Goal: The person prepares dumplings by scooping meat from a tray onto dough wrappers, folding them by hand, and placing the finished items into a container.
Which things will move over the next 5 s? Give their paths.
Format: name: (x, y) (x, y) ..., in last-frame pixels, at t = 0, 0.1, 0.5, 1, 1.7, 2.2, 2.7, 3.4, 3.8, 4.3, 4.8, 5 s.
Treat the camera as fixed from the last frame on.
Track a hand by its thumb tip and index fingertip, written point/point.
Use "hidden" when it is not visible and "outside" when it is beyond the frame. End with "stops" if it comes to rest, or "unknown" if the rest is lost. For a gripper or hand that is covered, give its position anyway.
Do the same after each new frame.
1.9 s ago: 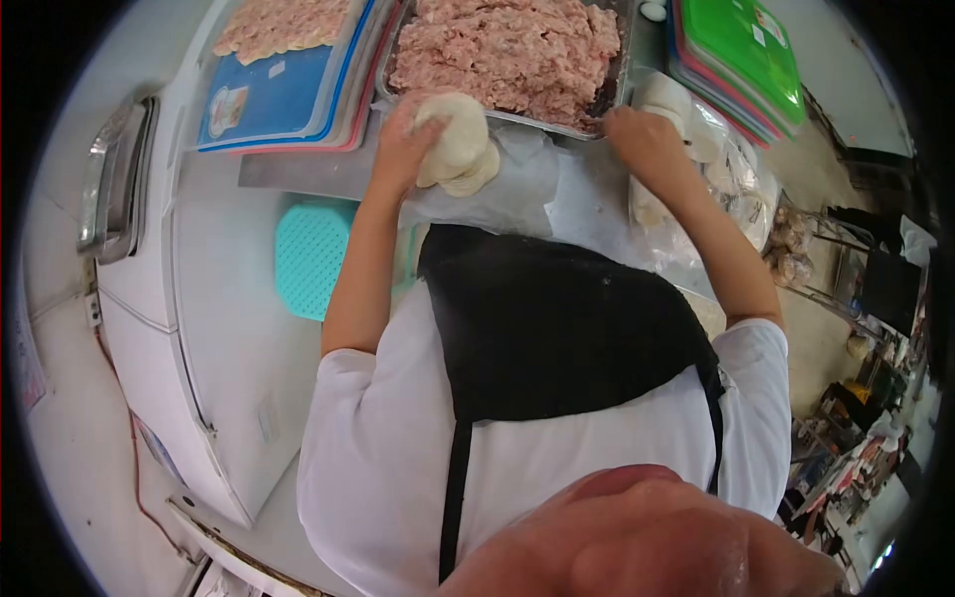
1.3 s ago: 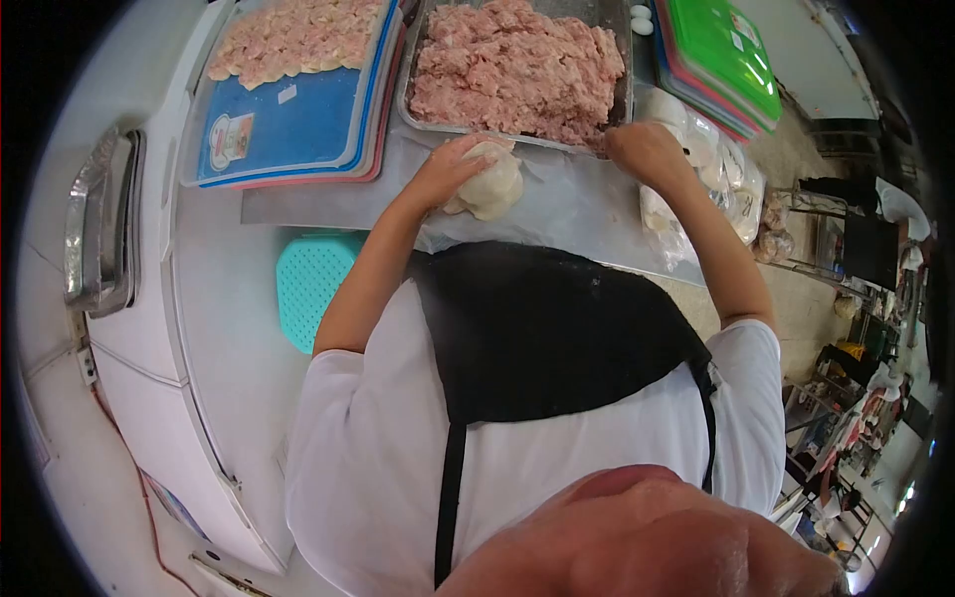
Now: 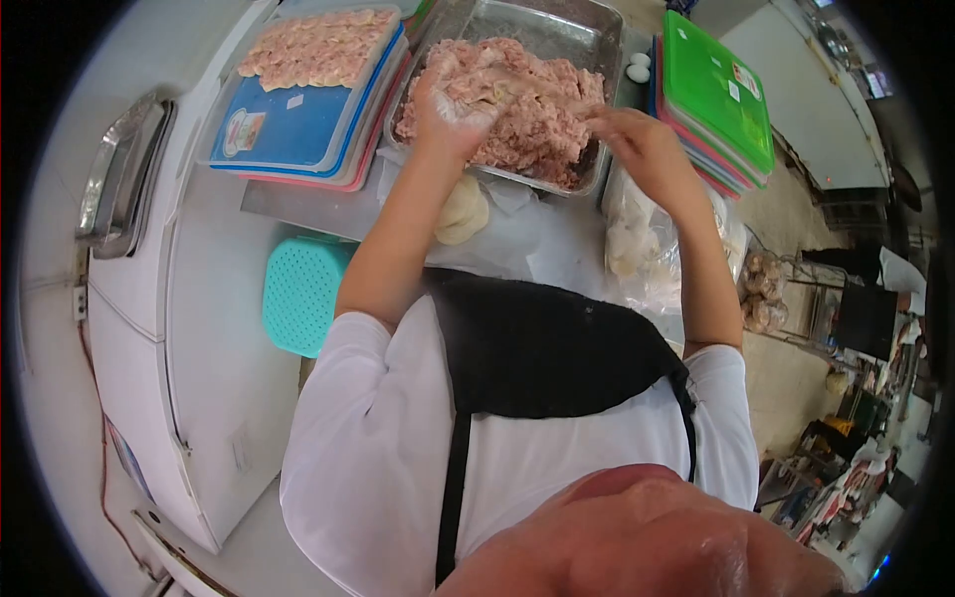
metal spreading knife: (575, 109) (601, 109) (568, 131) (565, 117) (535, 102) (407, 96) (575, 156) (614, 172) (569, 182) (569, 182) (536, 167) (523, 161)
round dumpling wrapper: (482, 93) (502, 89) (516, 112) (503, 107) (440, 105) (299, 111) (249, 76) (238, 79) hidden hidden hidden hidden
round dumpling wrapper: hidden hidden hidden hidden hidden hidden hidden hidden (429, 203) (435, 199) (441, 196) (441, 157)
left hand: (445, 55)/(474, 41) (501, 74)/(511, 54) (533, 139)/(540, 100) (526, 126)/(518, 97) (459, 132)/(456, 85) (309, 137)/(316, 111) (253, 92)/(242, 65) (244, 98)/(240, 66) (389, 165)/(398, 138) (419, 193)/(417, 181) (441, 185)/(445, 175) (429, 148)/(442, 140)
right hand: (602, 133)/(594, 117) (619, 125)/(614, 115) (604, 149)/(594, 136) (619, 133)/(612, 120) (576, 133)/(571, 113) (398, 129)/(389, 104) (540, 189)/(550, 176) (622, 174)/(638, 181) (581, 195)/(583, 198) (585, 196)/(594, 199) (521, 170)/(529, 172) (515, 159)/(526, 168)

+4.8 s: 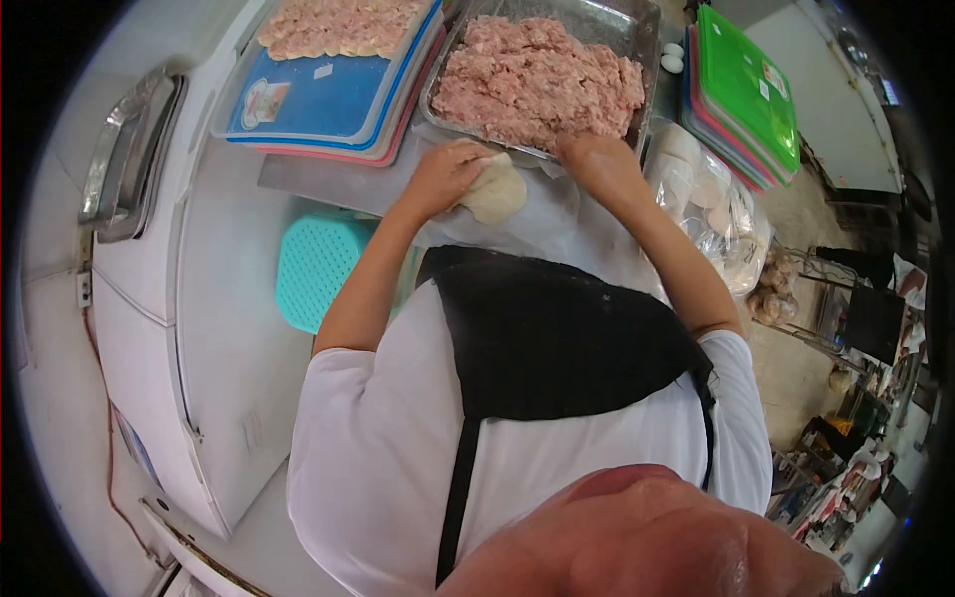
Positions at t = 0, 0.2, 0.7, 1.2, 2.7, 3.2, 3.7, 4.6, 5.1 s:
metal spreading knife: (572, 149) (555, 141) (563, 46) (562, 61) (589, 112) (412, 70) (553, 112) (657, 127) (615, 155)
round dumpling wrapper: (486, 175) (489, 135) (506, 19) (488, 36) (521, 84) (324, 73) (237, 61) hidden hidden
round dumpling wrapper: hidden hidden hidden hidden hidden hidden hidden (447, 167) (481, 173)
left hand: (486, 163)/(489, 154) (475, 125)/(487, 117) outside outside/(502, 3) (538, 105)/(541, 74) (365, 98)/(371, 53) (252, 71)/(242, 44) (316, 51)/(306, 19) (463, 184)/(462, 167)
right hand: (569, 154)/(575, 156) (560, 141)/(569, 151) (575, 78)/(576, 65) (613, 107)/(606, 76) (628, 139)/(617, 120) (476, 92)/(460, 66) (545, 116)/(547, 100) (682, 131)/(693, 142) (628, 170)/(632, 170)

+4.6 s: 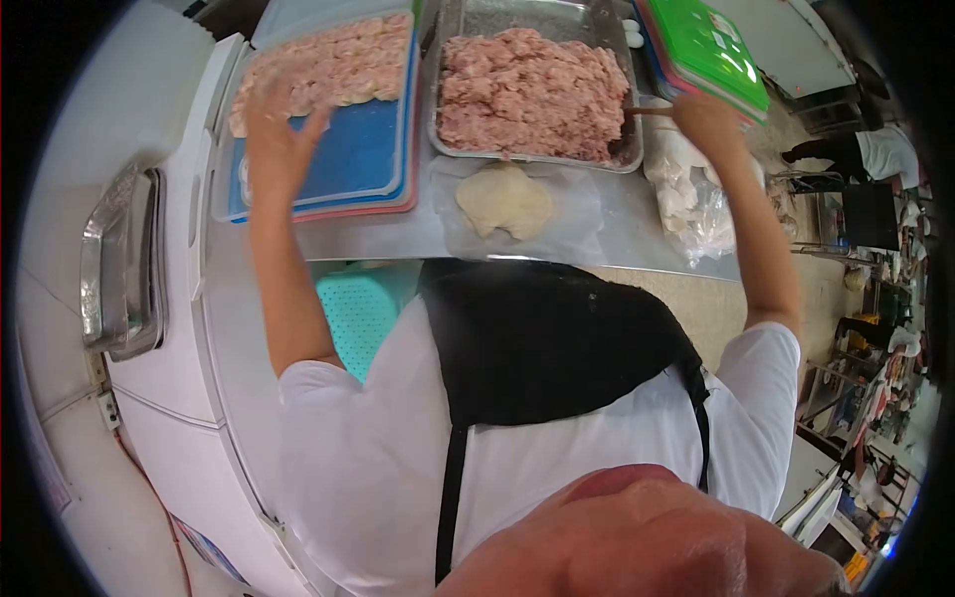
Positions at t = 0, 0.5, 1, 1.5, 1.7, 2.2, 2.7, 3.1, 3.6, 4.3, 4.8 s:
metal spreading knife: (654, 110) (623, 145) (616, 155) (594, 68) (563, 79) (562, 82) (624, 107) (599, 100) (617, 115) (546, 103) (617, 154)
round dumpling wrapper: (498, 197) (511, 193) (498, 164) (550, 39) (507, 49) (505, 69) (581, 88) (563, 91) (579, 108) (342, 118) (387, 104)
left hand: (326, 105)/(307, 72) (496, 208)/(489, 191) (487, 159)/(480, 147) (488, 10)/(535, 13) (433, 29)/(513, 13) (460, 12)/(505, 19) (591, 111)/(586, 62) (585, 109)/(560, 81) (599, 129)/(587, 91) (364, 140)/(340, 103) (392, 123)/(375, 74)
right hand: (677, 108)/(688, 116) (638, 155)/(641, 154) (631, 158)/(633, 159) (605, 74)/(591, 78) (590, 105)/(589, 98) (608, 114)/(597, 94) (665, 132)/(649, 119) (633, 121)/(622, 105) (661, 135)/(646, 121) (569, 129)/(555, 102) (627, 187)/(624, 166)

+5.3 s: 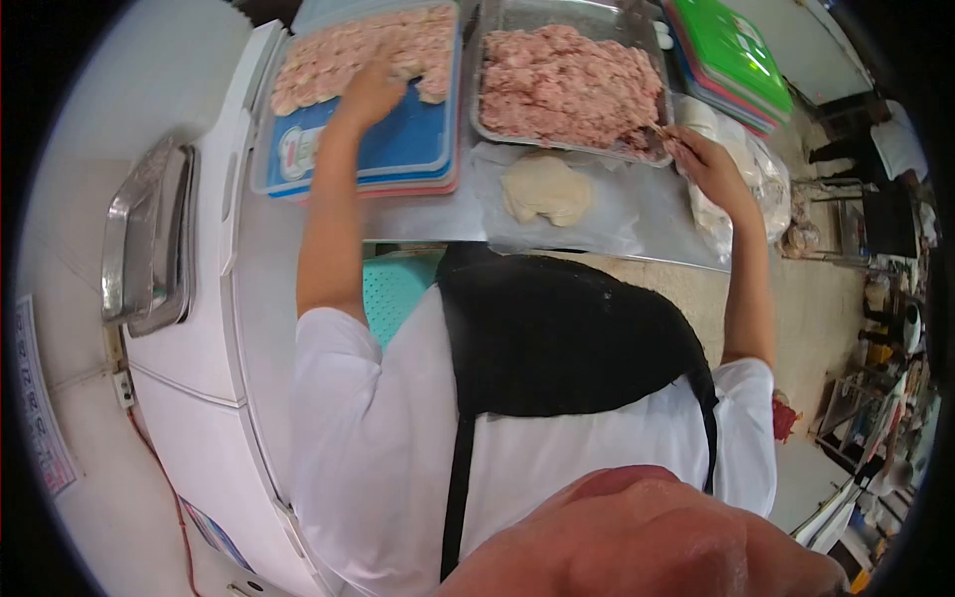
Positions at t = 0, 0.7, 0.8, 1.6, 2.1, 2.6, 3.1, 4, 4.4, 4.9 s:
metal spreading knife: (662, 133) (656, 142) (661, 145) (659, 92) (670, 155) (623, 104) (651, 137) (659, 103) (656, 86) (677, 99)
round dumpling wrapper: hidden (554, 181) (550, 180) (580, 78) (510, 83) (577, 87) (519, 81) (619, 94) (609, 80) (599, 91)
left hand: (399, 85)/(399, 38) (547, 189)/(539, 178) (546, 189)/(537, 181) (551, 57)/(571, 56) (473, 63)/(497, 54) (534, 59)/(572, 56) (464, 58)/(513, 33) (642, 109)/(634, 72) (635, 105)/(611, 77) (632, 119)/(613, 61)
right hand: (675, 145)/(669, 132) (673, 151)/(676, 153) (685, 149)/(687, 151) (665, 99)/(652, 101) (694, 157)/(706, 163) (667, 121)/(661, 115) (665, 145)/(657, 137) (700, 117)/(688, 106) (692, 102)/(683, 90) (715, 123)/(699, 113)

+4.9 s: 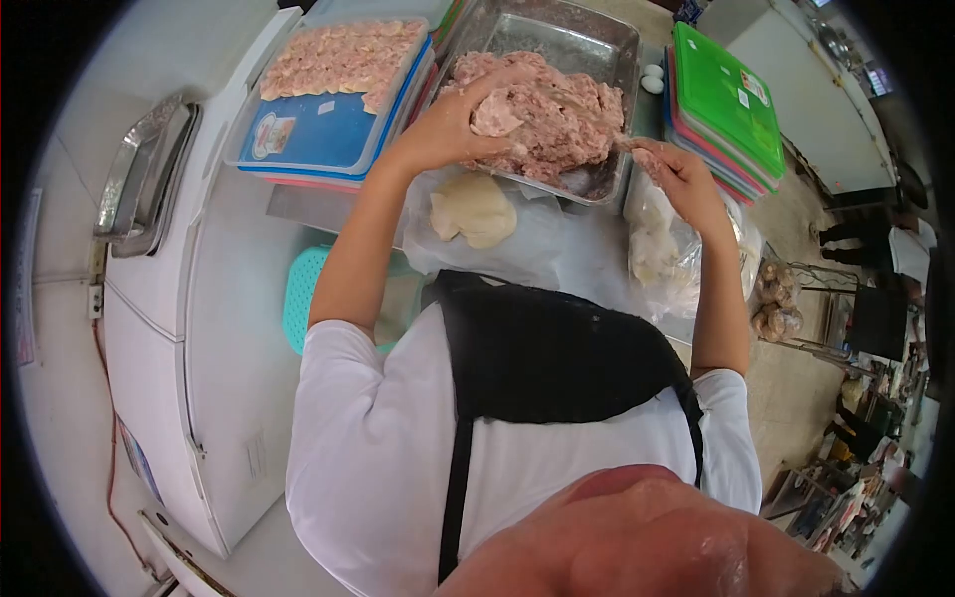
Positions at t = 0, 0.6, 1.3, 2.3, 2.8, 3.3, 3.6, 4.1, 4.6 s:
metal spreading knife: (600, 130) (404, 110) (541, 147) (583, 148) (541, 129) (501, 156) (461, 108) (497, 118) (533, 130)
round dumpling wrapper: (497, 113) (337, 118) (358, 101) stops
round dumpling wrapper: hidden hidden hidden (486, 204) (487, 205) (466, 200) (461, 194) (457, 190) (461, 186)
left hand: (519, 143)/(519, 84) (348, 146)/(352, 107) (359, 112)/(345, 71) (482, 209)/(479, 196) (476, 192)/(481, 177) (464, 187)/(471, 174) (450, 187)/(457, 175) (450, 185)/(455, 173) (452, 181)/(458, 167)
right hand: (639, 158)/(629, 148) (436, 134)/(432, 109) (562, 197)/(564, 196) (606, 147)/(615, 147) (575, 137)/(582, 134) (521, 162)/(533, 163) (483, 115)/(488, 113) (480, 141)/(489, 137) (549, 130)/(558, 128)

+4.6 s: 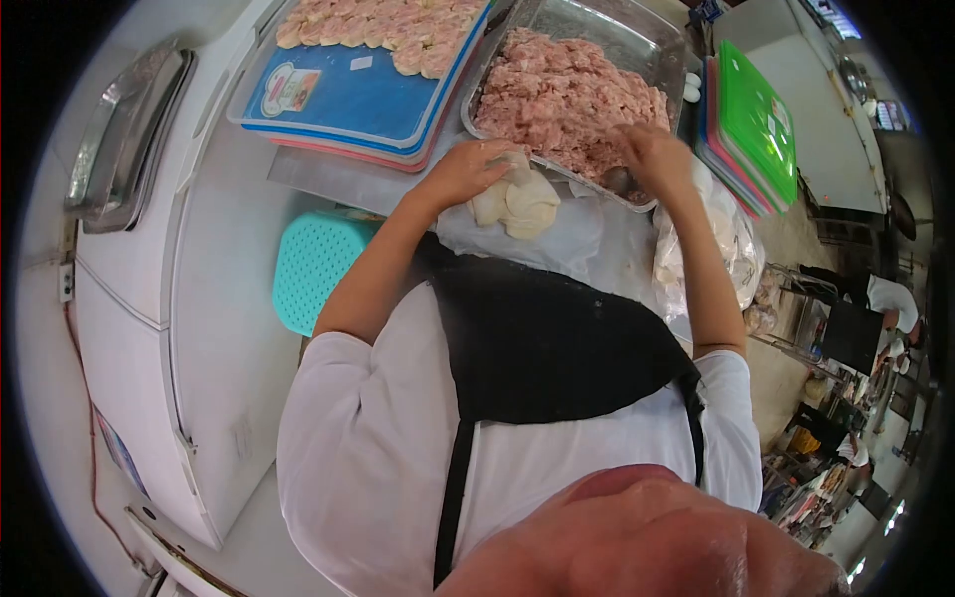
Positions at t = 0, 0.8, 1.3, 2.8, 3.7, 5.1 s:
metal spreading knife: (600, 131) (645, 122) (626, 155) (604, 151) (653, 128) (652, 135)
round dumpling wrapper: (515, 175) (543, 83) (510, 67) (524, 52) (592, 95) (600, 112)
left hand: (507, 168)/(513, 153) (538, 76)/(539, 66) (456, 36)/(507, 33) (515, 22)/(532, 25) (590, 39)/(601, 46) (612, 139)/(603, 89)
right hand: (619, 136)/(624, 135) (638, 131)/(629, 141) (638, 165)/(647, 168) (607, 149)/(607, 158) (690, 165)/(683, 148) (686, 163)/(680, 145)

